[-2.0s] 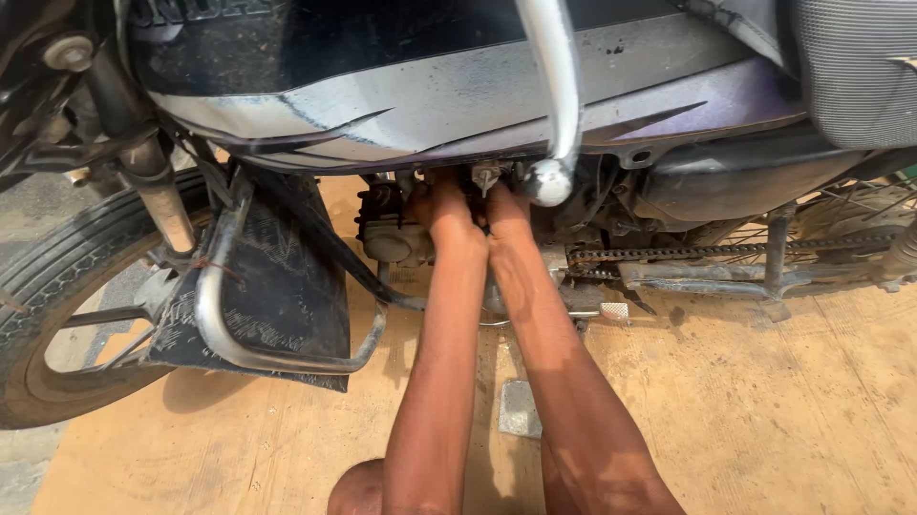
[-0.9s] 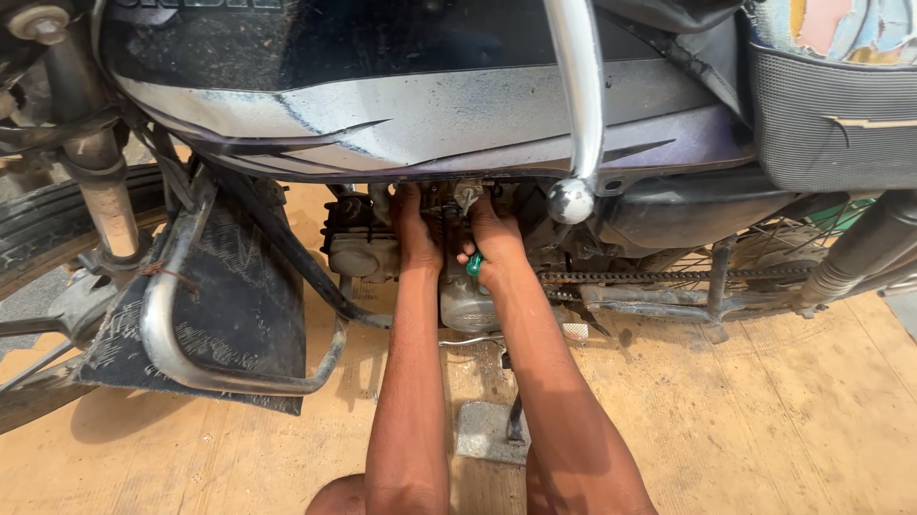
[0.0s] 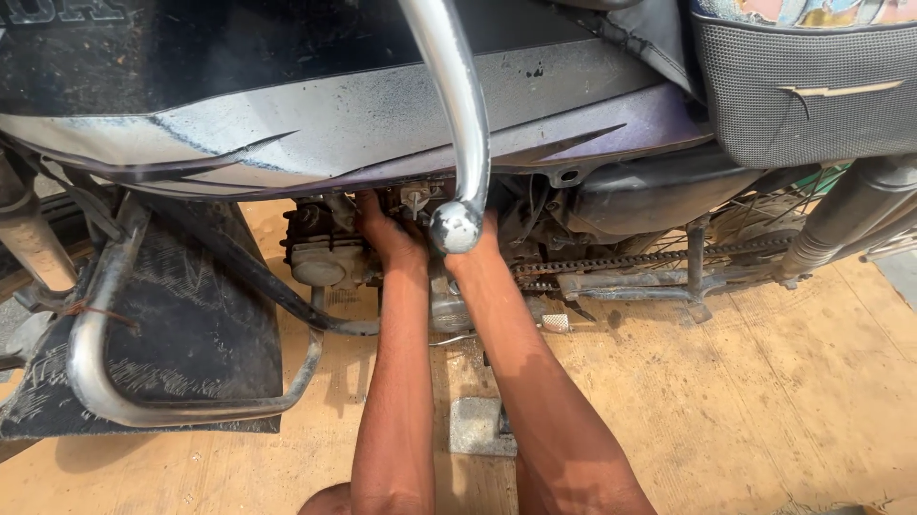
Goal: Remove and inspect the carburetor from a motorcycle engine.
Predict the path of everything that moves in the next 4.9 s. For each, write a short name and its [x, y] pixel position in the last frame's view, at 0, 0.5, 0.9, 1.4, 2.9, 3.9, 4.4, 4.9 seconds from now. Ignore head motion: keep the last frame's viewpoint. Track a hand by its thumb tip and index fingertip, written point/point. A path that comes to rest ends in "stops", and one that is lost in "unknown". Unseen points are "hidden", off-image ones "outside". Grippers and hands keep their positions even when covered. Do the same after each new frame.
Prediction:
green-handled screwdriver: [454, 247] [455, 253] [455, 258] [454, 248] [453, 261] [441, 252] stops
metal carburetor: [408, 215] [417, 219] stops
left hand: [359, 185]/[374, 166] [358, 182]/[374, 168] [368, 195]/[400, 180] [407, 188]/[389, 172] [388, 195]/[387, 179] [387, 197]/[421, 197] [381, 196]/[409, 194] [379, 204]/[400, 199]
right hand: [478, 194]/[463, 191] [476, 203]/[454, 204] [456, 201]/[457, 211] [469, 190]/[463, 198] [455, 204]/[450, 198] [447, 192]/[450, 195] stops

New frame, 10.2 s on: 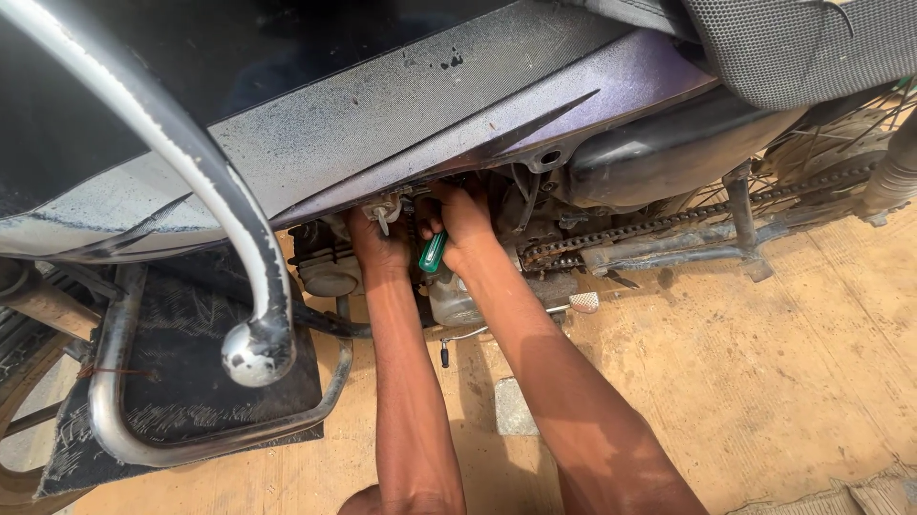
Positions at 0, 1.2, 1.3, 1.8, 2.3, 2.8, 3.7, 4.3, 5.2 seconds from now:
green-handled screwdriver: [436, 246] [434, 251] [433, 249] [433, 251] [434, 251] [434, 243] [473, 275] [493, 293] [443, 200]
metal carburetor: [404, 215] [404, 220] [403, 220] [403, 219] [404, 219] [406, 209] [387, 205] [373, 193] [408, 196]
left hand: [366, 190]/[378, 182] [353, 192]/[389, 184] [357, 192]/[388, 188] [364, 190]/[391, 186] [353, 195]/[371, 187] [368, 186]/[394, 183] [346, 172]/[367, 170] [343, 168]/[370, 169] [347, 177]/[354, 170]
right hand: [430, 182]/[429, 185] [428, 191]/[431, 192] [429, 190]/[434, 193] [428, 194]/[429, 197] [426, 195]/[428, 196] [427, 185]/[430, 190] [445, 219]/[437, 216] [461, 236]/[457, 239] [440, 218]/[435, 208]

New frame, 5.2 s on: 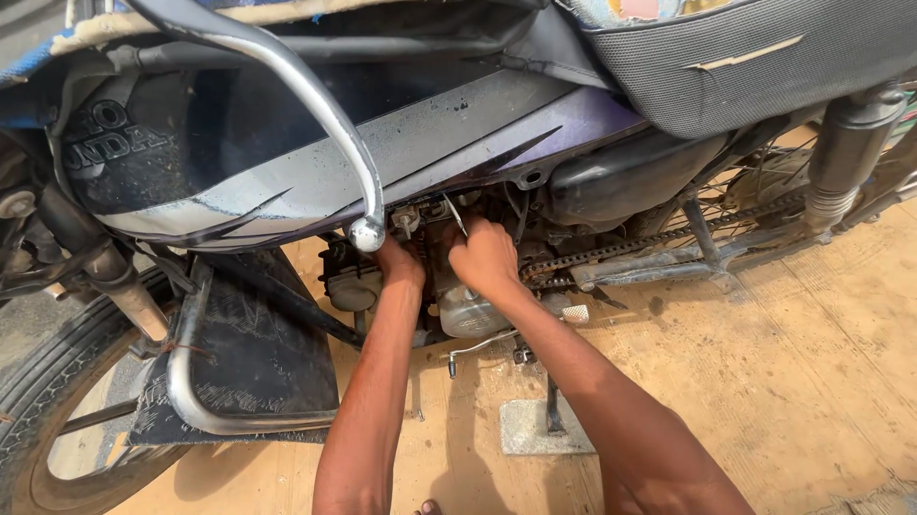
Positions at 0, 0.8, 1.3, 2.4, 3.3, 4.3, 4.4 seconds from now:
green-handled screwdriver: [463, 229] [444, 251] [444, 257] [444, 253] [453, 256] stops
left hand: [376, 217]/[380, 213] [388, 205]/[406, 203] [381, 215]/[387, 217] [379, 220]/[395, 223] [416, 237]/[419, 216] [398, 209]/[401, 204] [398, 213]/[400, 208]
right hand: [461, 244]/[456, 236] [443, 194]/[444, 204] [437, 202]/[438, 209] [433, 200]/[434, 209] [451, 208]/[447, 210] [423, 209]/[431, 220] [423, 209]/[430, 219]

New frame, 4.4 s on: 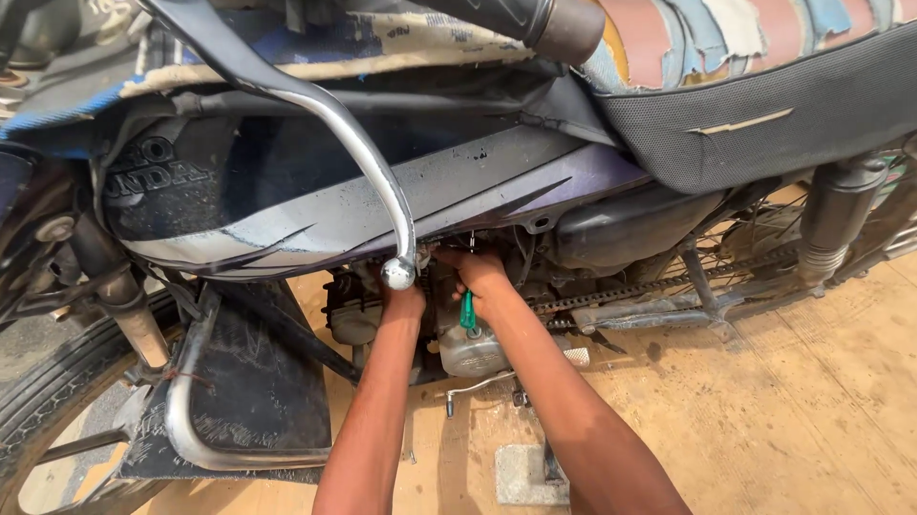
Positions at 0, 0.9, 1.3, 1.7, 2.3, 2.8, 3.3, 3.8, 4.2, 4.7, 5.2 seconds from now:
green-handled screwdriver: [468, 299] [456, 302] [451, 298] [443, 301] [454, 307] [470, 311] [462, 312] [454, 312] [445, 304] [455, 302] [452, 301]
left hand: [406, 253]/[408, 248] [365, 315]/[368, 306] [349, 317]/[351, 306] [355, 326]/[356, 317] [412, 249]/[405, 247] [398, 247]/[391, 247] [397, 252]/[387, 264] [390, 257]/[378, 262] [384, 260]/[372, 259] [383, 258]/[375, 252] [388, 264]/[378, 265]
right hand: [434, 252]/[441, 261] [441, 243]/[449, 248] [450, 236]/[452, 246] [446, 240]/[451, 246] [443, 255]/[443, 262] [460, 252]/[461, 262] [463, 255]/[454, 256] [452, 250]/[454, 256] [448, 249]/[450, 251] [450, 243]/[454, 249] [446, 240]/[452, 248]

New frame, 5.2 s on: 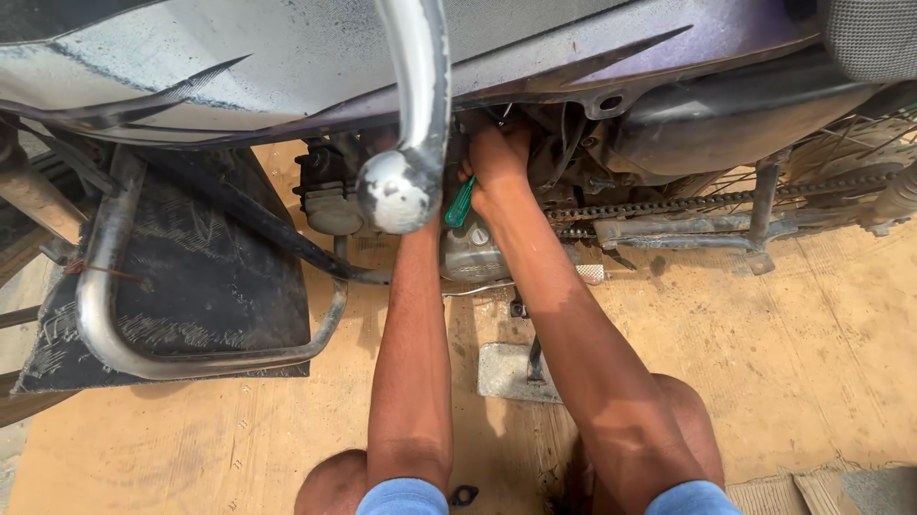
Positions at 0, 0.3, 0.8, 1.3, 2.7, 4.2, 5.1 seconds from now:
green-handled screwdriver: [463, 197] [468, 225] [468, 202] [468, 200] [481, 175] [464, 169] [462, 173]
metal carburetor: [453, 149] [452, 149] [451, 151] [446, 145] [419, 106] [413, 99] [411, 105]
left hand: [384, 137]/[371, 137] [379, 133]/[369, 142] [392, 141]/[375, 144] [399, 123]/[380, 119] [350, 95]/[394, 108] [347, 90]/[409, 122] [350, 99]/[385, 121]
right hand: [464, 114]/[472, 127] [463, 120]/[447, 122] [464, 112]/[475, 121] [464, 107]/[473, 121] [469, 73]/[461, 96] [441, 61]/[434, 93] [447, 68]/[432, 93]

